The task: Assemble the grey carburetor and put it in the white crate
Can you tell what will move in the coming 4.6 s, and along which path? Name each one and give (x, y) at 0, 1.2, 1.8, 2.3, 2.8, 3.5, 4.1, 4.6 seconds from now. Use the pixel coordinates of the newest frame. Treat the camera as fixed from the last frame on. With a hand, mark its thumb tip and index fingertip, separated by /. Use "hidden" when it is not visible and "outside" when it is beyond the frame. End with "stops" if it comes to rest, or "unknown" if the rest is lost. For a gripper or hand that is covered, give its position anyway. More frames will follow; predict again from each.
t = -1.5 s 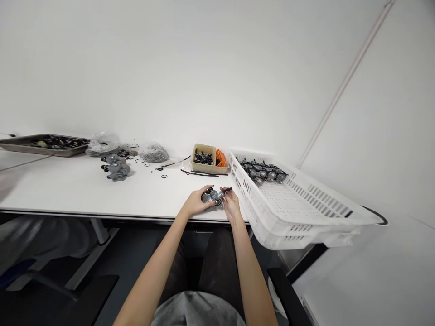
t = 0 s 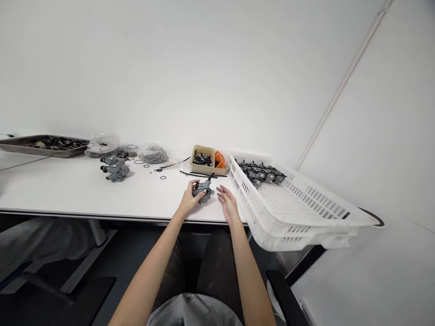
grey carburetor: (203, 190) (195, 187) (188, 187) (177, 188) (178, 190) (179, 189) (185, 189) (180, 186)
black rubber hose: (198, 175) (198, 175) (198, 175) (198, 175) (198, 176) (213, 157) (221, 188) (223, 192)
left hand: (205, 191)/(200, 181) (192, 183)/(191, 179) (179, 180)/(185, 180) (164, 184)/(177, 180) (167, 184)/(177, 182) (169, 183)/(177, 182) (179, 183)/(183, 182) (185, 182)/(174, 180)
right hand: (223, 192)/(221, 187) (223, 192)/(222, 188) (222, 192)/(220, 188) (197, 178)/(197, 177) (192, 177)/(194, 174) (210, 159)/(213, 156) (217, 190)/(219, 186) (221, 191)/(224, 188)

